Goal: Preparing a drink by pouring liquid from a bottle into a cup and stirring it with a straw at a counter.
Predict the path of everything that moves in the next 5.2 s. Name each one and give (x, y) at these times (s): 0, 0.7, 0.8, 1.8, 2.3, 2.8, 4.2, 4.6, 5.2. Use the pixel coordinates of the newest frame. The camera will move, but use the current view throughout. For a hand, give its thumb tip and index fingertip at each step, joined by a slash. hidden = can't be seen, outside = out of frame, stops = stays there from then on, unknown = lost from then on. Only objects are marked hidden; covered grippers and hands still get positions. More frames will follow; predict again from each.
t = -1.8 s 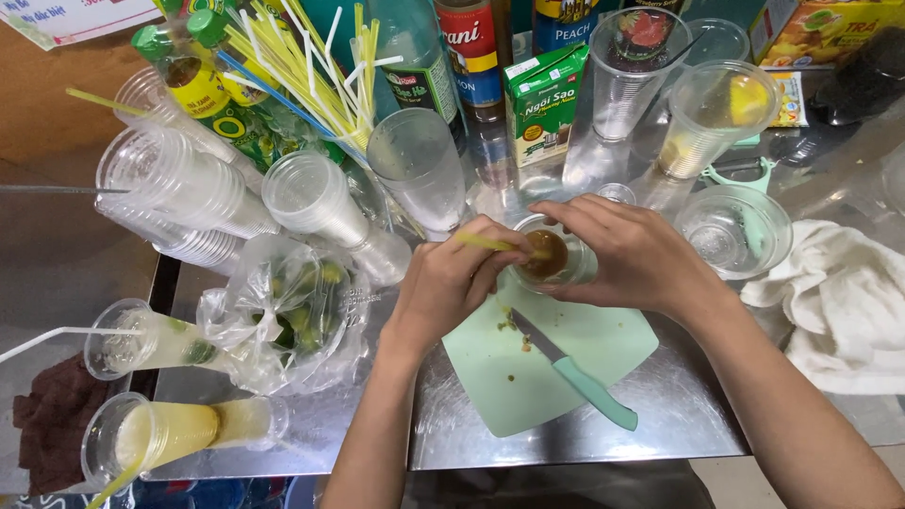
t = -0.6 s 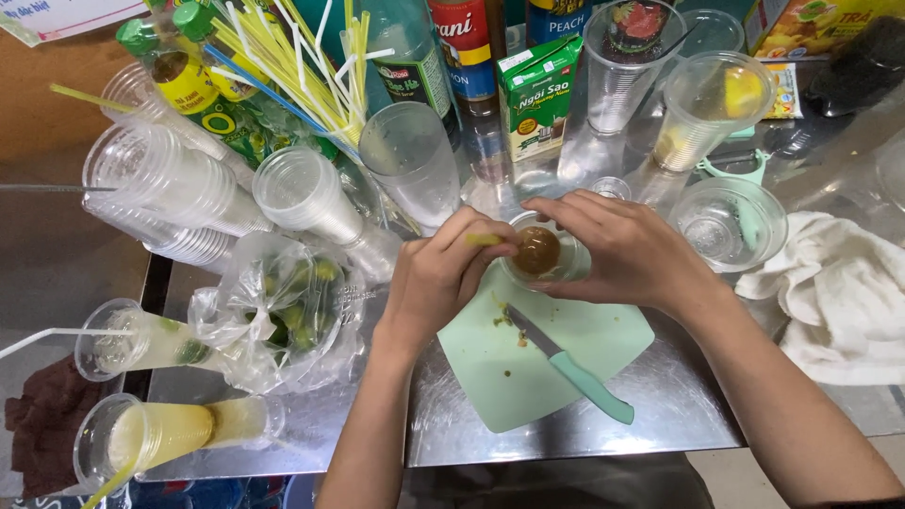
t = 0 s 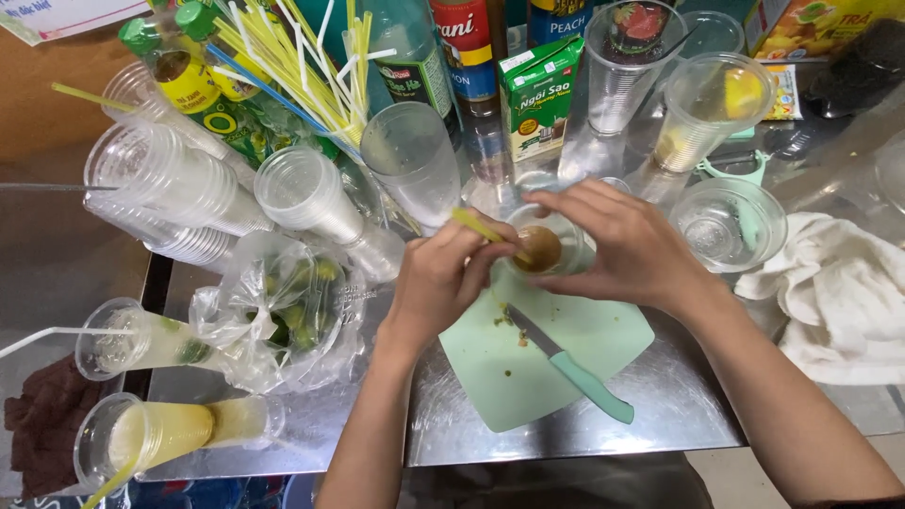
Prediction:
clear plastic cup with brown drink: (543, 245) (560, 241) (552, 239) (543, 215) stops
yellow straw: (493, 236) (437, 203) (442, 206) (474, 228) (474, 226) (481, 232) stops
left hand: (515, 238)/(504, 253) (446, 200)/(475, 212) (457, 206)/(479, 215) (490, 227)/(502, 230) (491, 227)/(501, 240) (497, 227)/(513, 232) (490, 225)/(514, 235) (496, 229)/(522, 229) (495, 230)/(519, 237)
right hand: (540, 280)/(527, 197) (547, 251)/(545, 158) (538, 263)/(541, 160) (538, 251)/(544, 160) (537, 255)/(546, 152) (539, 251)/(546, 152) (535, 257)/(541, 162) stops

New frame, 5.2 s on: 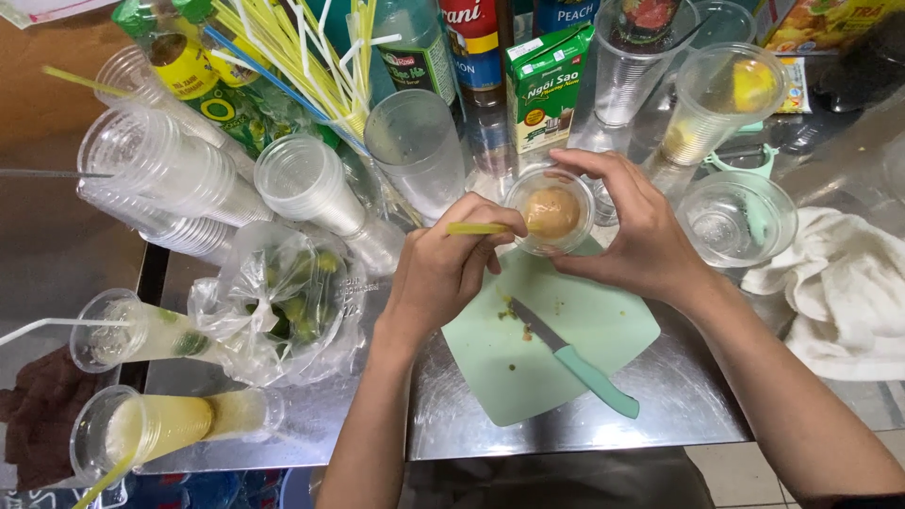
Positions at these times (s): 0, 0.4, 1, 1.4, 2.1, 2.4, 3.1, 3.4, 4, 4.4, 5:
left hand: (504, 224)/(528, 231) (493, 218)/(512, 227) (498, 218)/(512, 229) (508, 223)/(521, 233) (510, 224)/(526, 226) (510, 224)/(524, 226) (521, 227)/(526, 228) (520, 229)/(530, 228) (509, 223)/(513, 224) (505, 220)/(515, 220) (506, 218)/(512, 215)

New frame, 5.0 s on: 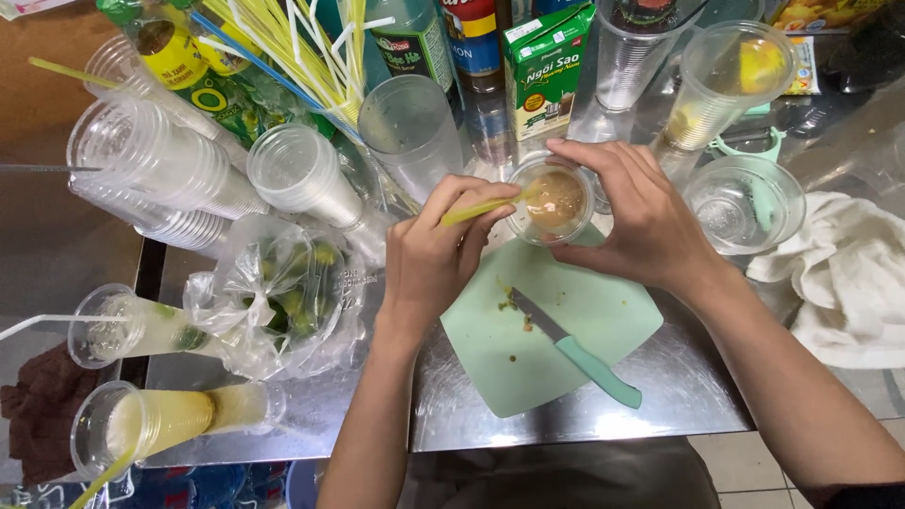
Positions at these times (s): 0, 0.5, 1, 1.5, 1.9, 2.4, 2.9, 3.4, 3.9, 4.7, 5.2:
yellow straw: (489, 206) (489, 204) (489, 206) (496, 207) (498, 216) (496, 215) (502, 218) (504, 221) (501, 216) (496, 206) (487, 200)
left hand: (506, 205)/(512, 202) (514, 206)/(509, 204) (510, 203)/(517, 200) (511, 204)/(521, 199) (516, 210)/(525, 206) (515, 210)/(528, 208) (520, 214)/(536, 209) (518, 217)/(537, 211) (521, 214)/(533, 211) (514, 206)/(524, 203) (509, 204)/(513, 209)

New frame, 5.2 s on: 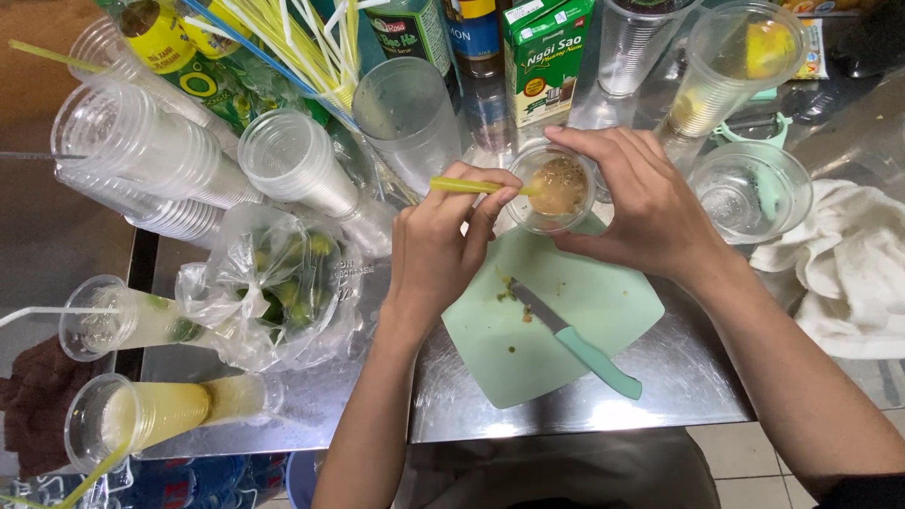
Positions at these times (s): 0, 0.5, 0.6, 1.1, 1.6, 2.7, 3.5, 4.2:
yellow straw: (486, 188) (488, 187) (485, 186) (487, 189) (489, 193) (494, 198) (500, 207) (498, 205)
left hand: (509, 192)/(513, 197) (508, 189)/(512, 191) (505, 191)/(509, 192) (507, 189)/(509, 192) (512, 197)/(517, 198) (521, 201)/(533, 202) (523, 205)/(541, 202) (516, 208)/(533, 206)

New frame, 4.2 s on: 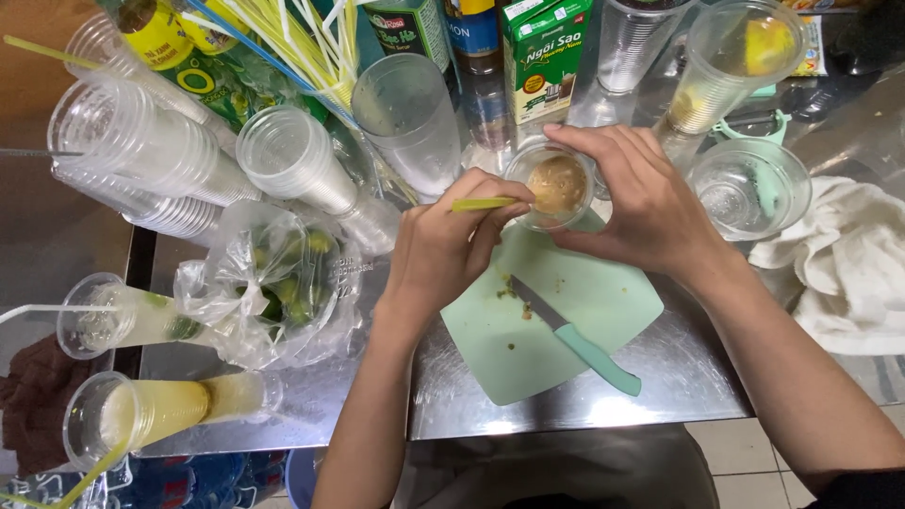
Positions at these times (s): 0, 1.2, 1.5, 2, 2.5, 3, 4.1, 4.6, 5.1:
right hand: (538, 224)/(551, 130) (537, 225)/(550, 130) (545, 219)/(547, 130) (544, 223)/(549, 131) (547, 221)/(550, 128) (545, 215)/(554, 123) (548, 230)/(575, 117) stops

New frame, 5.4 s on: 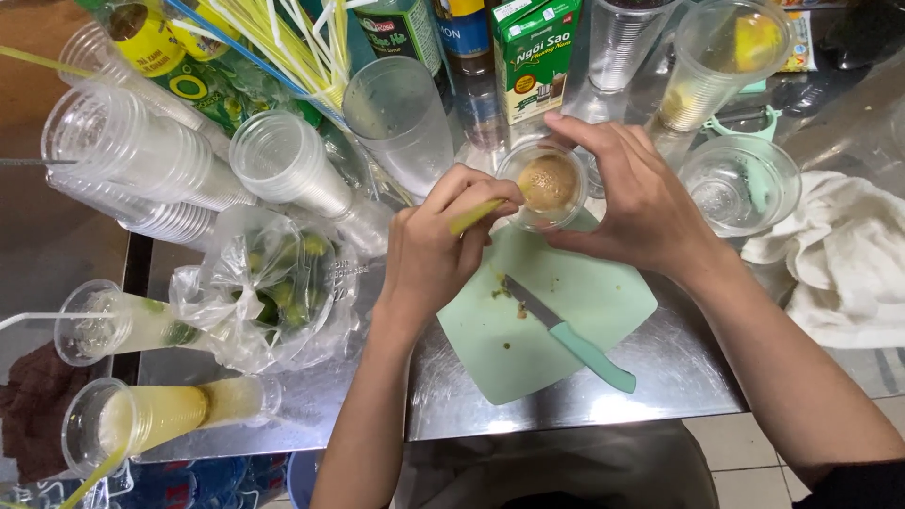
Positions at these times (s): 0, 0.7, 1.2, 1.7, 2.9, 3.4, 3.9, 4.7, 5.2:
yellow straw: (491, 206) (485, 198) (480, 189) (480, 193) (437, 210) (435, 205) (437, 207) (489, 201) (498, 210)
left hand: (496, 202)/(514, 204) (503, 202)/(515, 207) (498, 197)/(509, 197) (510, 202)/(504, 202) (463, 202)/(468, 185) (457, 204)/(467, 194) (448, 188)/(471, 190) (487, 196)/(512, 198) (498, 200)/(525, 207)

